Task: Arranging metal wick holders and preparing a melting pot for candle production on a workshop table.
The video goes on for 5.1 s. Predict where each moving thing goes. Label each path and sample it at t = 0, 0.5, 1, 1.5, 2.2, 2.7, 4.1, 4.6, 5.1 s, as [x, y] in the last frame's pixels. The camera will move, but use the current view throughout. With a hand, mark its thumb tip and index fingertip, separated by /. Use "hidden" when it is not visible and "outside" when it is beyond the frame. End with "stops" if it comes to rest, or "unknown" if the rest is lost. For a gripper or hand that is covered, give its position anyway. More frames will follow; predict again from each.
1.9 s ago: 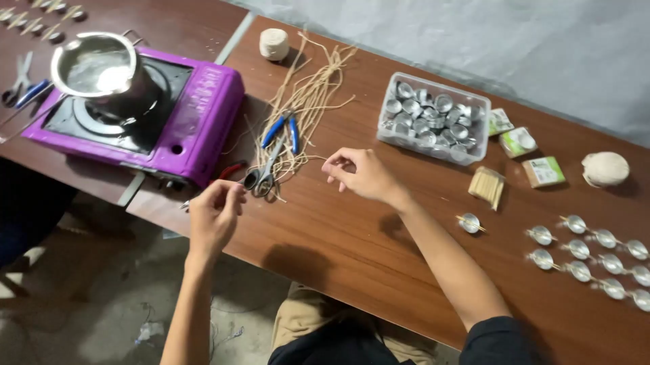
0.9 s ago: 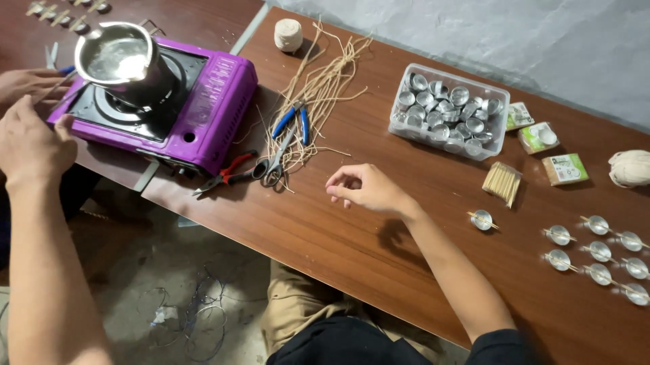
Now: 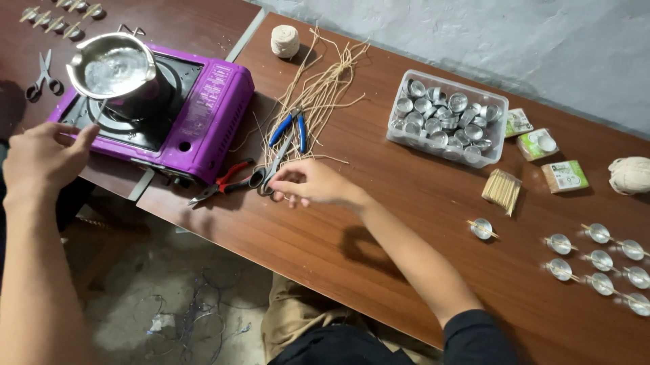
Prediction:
steel melting pot with wire handle: [113, 67] [105, 65] [104, 65] [102, 65] [97, 59] [83, 30] [386, 137] [428, 173] [430, 185]
left hand: [99, 126]/[79, 138] [87, 120]/[120, 133] [99, 125]/[129, 136] [105, 129]/[130, 145] [98, 123]/[131, 141] [91, 95]/[123, 116] [360, 188]/[363, 213] [399, 225]/[402, 250] [399, 235]/[401, 262]
right hand: [273, 189]/[271, 191] [186, 141]/[182, 144] [109, 113]/[117, 131] [103, 116]/[102, 127] [107, 113]/[103, 121] [100, 82]/[94, 90] [361, 182]/[353, 180] [396, 219]/[389, 215] [397, 233]/[390, 227]

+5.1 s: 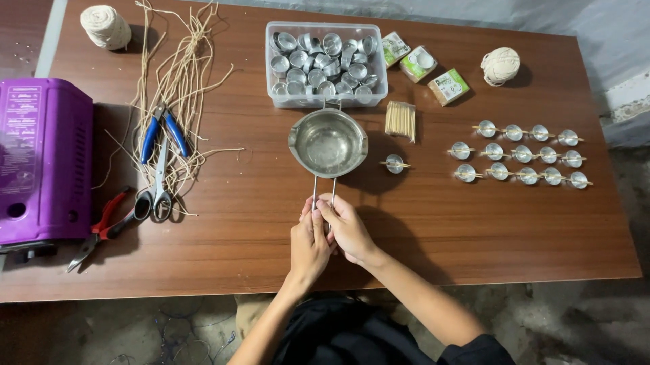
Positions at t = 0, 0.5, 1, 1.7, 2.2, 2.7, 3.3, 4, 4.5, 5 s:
steel melting pot with wire handle: [328, 143] [329, 149] [324, 145] [323, 144] [326, 143] [336, 145] [371, 141] [465, 152] [459, 151] [453, 152]
metal tealight cup with wooden wick holder: [394, 163] [394, 163] [394, 163] [394, 163] [394, 163] [394, 163] [393, 164] [392, 164] [383, 165] [378, 162]
left hand: [315, 206]/[327, 230] [315, 210]/[327, 235] [313, 211]/[327, 232] [310, 235]/[316, 258] [278, 227]/[290, 244] [282, 223]/[288, 241] [306, 205]/[298, 200] [389, 183]/[398, 148] [381, 180]/[375, 151] [381, 180]/[367, 151]
right hand: [317, 202]/[311, 197] [316, 205]/[310, 202] [310, 196]/[303, 198] [316, 189]/[315, 198] [328, 190]/[332, 199] [342, 192]/[346, 200] [379, 195]/[385, 198] [465, 210]/[468, 213] [460, 207]/[463, 210] [455, 207]/[457, 209]

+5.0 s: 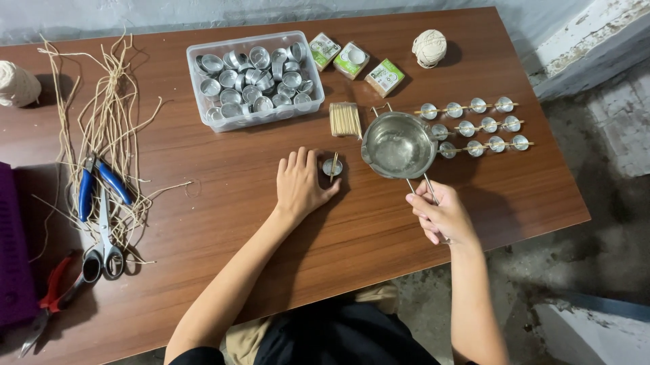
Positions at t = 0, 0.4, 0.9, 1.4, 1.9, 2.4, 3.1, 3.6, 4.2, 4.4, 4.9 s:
steel melting pot with wire handle: [398, 145] [397, 144] [397, 145] [398, 144] [395, 145] [389, 144] [377, 144] stops
left hand: [339, 184]/[319, 159] [332, 178]/[315, 163] [318, 176]/[341, 148] [336, 189]/[333, 151] [333, 193]/[326, 153] [333, 197]/[324, 148] [295, 186]/[284, 179] [299, 188]/[290, 171] stops
right hand: [410, 198]/[413, 199] [408, 196]/[412, 199] [408, 196]/[412, 199] [407, 195]/[410, 197] [404, 195]/[409, 198] [399, 194]/[402, 197] [390, 192]/[393, 195] stops

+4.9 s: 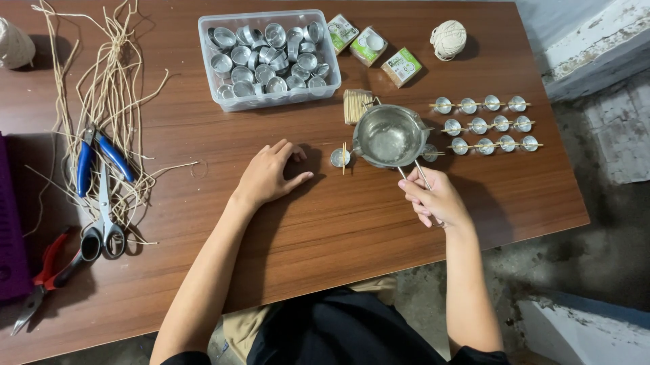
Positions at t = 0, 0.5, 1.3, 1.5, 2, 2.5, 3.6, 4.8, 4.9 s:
left hand: [308, 176]/[300, 157] [344, 189]/[344, 122] [348, 187]/[343, 123] [344, 193]/[338, 122] [274, 163]/[264, 161] [274, 166]/[265, 165] stops

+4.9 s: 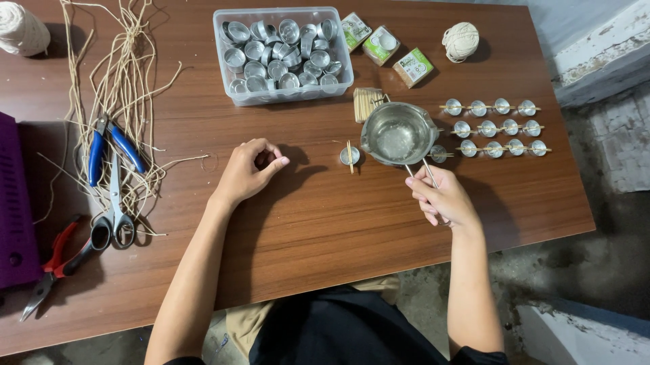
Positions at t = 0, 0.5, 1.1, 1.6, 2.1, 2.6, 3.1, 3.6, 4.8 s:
steel melting pot with wire handle: [398, 133] [398, 133] [400, 133] [408, 134] [362, 134] [281, 144] [268, 143] stops
left hand: [287, 162]/[278, 159] [287, 163]/[279, 159] [287, 163]/[278, 159] [283, 160]/[276, 158] [245, 202]/[232, 203] [222, 233]/[211, 237] [223, 231]/[210, 235] [214, 172]/[207, 169] [119, 186]/[104, 190]
right hand: [408, 181]/[410, 186] [409, 180]/[411, 185] [410, 178]/[413, 184] [418, 181]/[420, 188] [373, 190]/[377, 196] [295, 198]/[301, 203] [281, 197]/[287, 201] [276, 200]/[282, 202] [276, 203]/[279, 202]

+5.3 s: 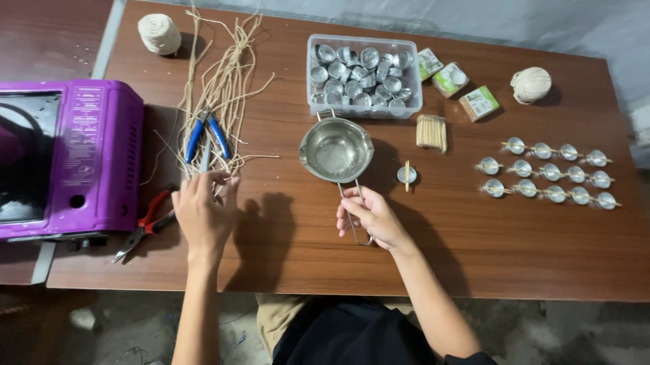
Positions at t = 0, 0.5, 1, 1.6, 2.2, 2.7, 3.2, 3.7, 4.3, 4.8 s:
metal tealight cup with wooden wick holder: [407, 174] [407, 174] [407, 174] [407, 174] [409, 175] [408, 172] [406, 167] [402, 160] stops
left hand: [237, 180]/[226, 180] [296, 204]/[287, 201] [304, 209]/[294, 206] stops
right hand: [343, 202]/[340, 196] [339, 205]/[339, 196] [433, 219]/[436, 205] [426, 197]/[432, 179] [414, 187]/[421, 171] [412, 182]/[418, 169] [410, 176]/[416, 163] [406, 170]/[411, 157] [405, 169]/[410, 155] [433, 153]/[438, 130]

